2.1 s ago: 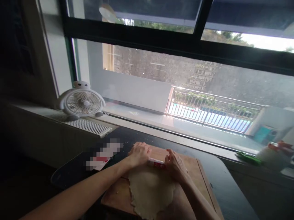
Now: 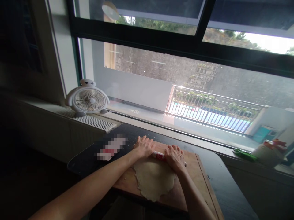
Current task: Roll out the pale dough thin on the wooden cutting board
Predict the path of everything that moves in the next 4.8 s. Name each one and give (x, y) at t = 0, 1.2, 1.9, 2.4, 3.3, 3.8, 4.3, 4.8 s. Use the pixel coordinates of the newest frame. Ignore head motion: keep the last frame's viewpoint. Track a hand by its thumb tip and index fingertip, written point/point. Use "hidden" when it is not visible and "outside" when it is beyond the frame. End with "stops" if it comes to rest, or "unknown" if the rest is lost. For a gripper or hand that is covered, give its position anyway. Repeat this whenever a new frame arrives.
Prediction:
left hand: (155, 144)/(153, 143) (155, 139)/(153, 138) (155, 143)/(153, 141) (156, 140)/(154, 138) (157, 141)/(153, 139) (156, 140)/(153, 139) (155, 144)/(153, 141) (155, 140)/(152, 137)
right hand: (168, 149)/(168, 148) (168, 144)/(169, 145) (169, 148)/(168, 150) (169, 146)/(169, 148) (169, 145)/(169, 149) (169, 145)/(170, 147) (169, 148)/(169, 150) (168, 142)/(169, 143)

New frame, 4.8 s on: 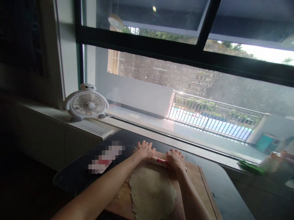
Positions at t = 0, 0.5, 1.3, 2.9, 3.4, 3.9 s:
wooden rolling pin with red and white label: (159, 161) (158, 167) (159, 166) hidden (162, 164) (161, 167)
left hand: (155, 148)/(152, 145) (153, 155)/(152, 153) (154, 154)/(152, 151) unknown
right hand: (169, 151)/(170, 152) (170, 158)/(170, 160) (169, 157)/(169, 159) unknown

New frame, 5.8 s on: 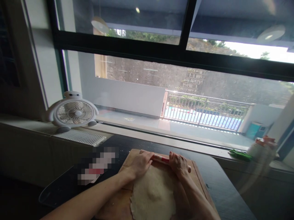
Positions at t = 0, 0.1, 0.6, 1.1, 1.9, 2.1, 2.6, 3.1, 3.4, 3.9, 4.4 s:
wooden rolling pin with red and white label: hidden (161, 159) (154, 167) (154, 167) (153, 166) (153, 168) (153, 163) (153, 164) (153, 162) (152, 165) (153, 165)
left hand: (152, 161)/(156, 155) (148, 152)/(152, 150) (145, 155)/(145, 157) (149, 157)/(148, 151) (149, 156)/(147, 152) (149, 158)/(147, 154) (149, 152)/(147, 149) stops

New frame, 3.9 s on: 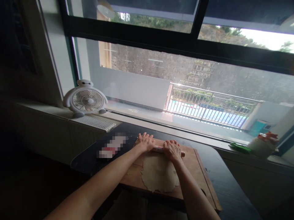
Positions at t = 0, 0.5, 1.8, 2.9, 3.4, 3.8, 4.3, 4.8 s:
wooden rolling pin with red and white label: (158, 149) (158, 149) (159, 148) (159, 146) (159, 149) (160, 143) (172, 142) (172, 143)
pale dough sheet: (159, 172) (159, 172) (159, 172) (159, 172) (159, 172) (159, 172) (159, 171) (158, 160)
left hand: (155, 140)/(153, 137) (155, 140)/(153, 137) (155, 139)/(153, 137) (155, 137)/(153, 135) (155, 141)/(154, 140) (156, 133)/(155, 131) (150, 153)/(146, 155) (154, 141)/(153, 142)
right hand: (166, 143)/(166, 145) (166, 143)/(166, 146) (167, 142)/(166, 145) (166, 140)/(166, 142) (166, 145)/(166, 148) (168, 136)/(169, 139) (178, 142)/(178, 145) (178, 141)/(178, 145)

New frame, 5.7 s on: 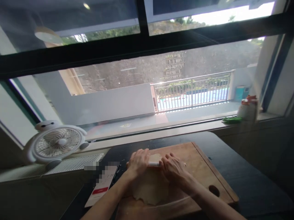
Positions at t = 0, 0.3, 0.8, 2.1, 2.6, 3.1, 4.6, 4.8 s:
wooden rolling pin with red and white label: (156, 164) (159, 160) (157, 166) (161, 161) (156, 169) (162, 161) (157, 168) (162, 164)
left hand: (148, 155)/(148, 151) (155, 146)/(156, 144) (150, 155)/(151, 152) (159, 143)/(157, 142) (148, 156)/(149, 150) (160, 143)/(159, 142) (155, 155)/(155, 149) (162, 147)/(160, 145)
right hand: (161, 162)/(163, 165) (165, 160)/(168, 163) (165, 175)/(163, 164) (170, 176)/(168, 162) (164, 188)/(162, 171) (170, 175)/(168, 162) (164, 186)/(161, 171) (170, 176)/(169, 164)

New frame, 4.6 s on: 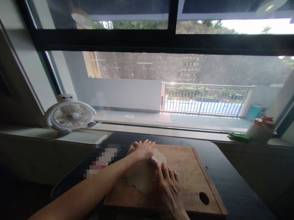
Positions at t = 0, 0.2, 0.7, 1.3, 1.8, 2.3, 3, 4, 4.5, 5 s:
wooden rolling pin with red and white label: (154, 161) (159, 158) (153, 164) (153, 158) (148, 167) (155, 164) (154, 165) (144, 155) (144, 163) (146, 152)
left hand: (154, 148)/(155, 143) (162, 143)/(160, 141) (150, 151)/(151, 146) (155, 142)/(152, 140) (144, 153)/(145, 148) (161, 144)/(160, 141) (156, 146)/(154, 144) (140, 148)/(140, 147) (139, 158)/(141, 156) (144, 146)/(142, 146)
right hand: (158, 178)/(157, 164) (165, 170)/(166, 159) (160, 179)/(160, 165) (161, 174)/(162, 161) (155, 183)/(156, 169) (159, 179)/(158, 168) (161, 176)/(161, 165) (148, 144)/(151, 147) (154, 154)/(154, 152) unknown

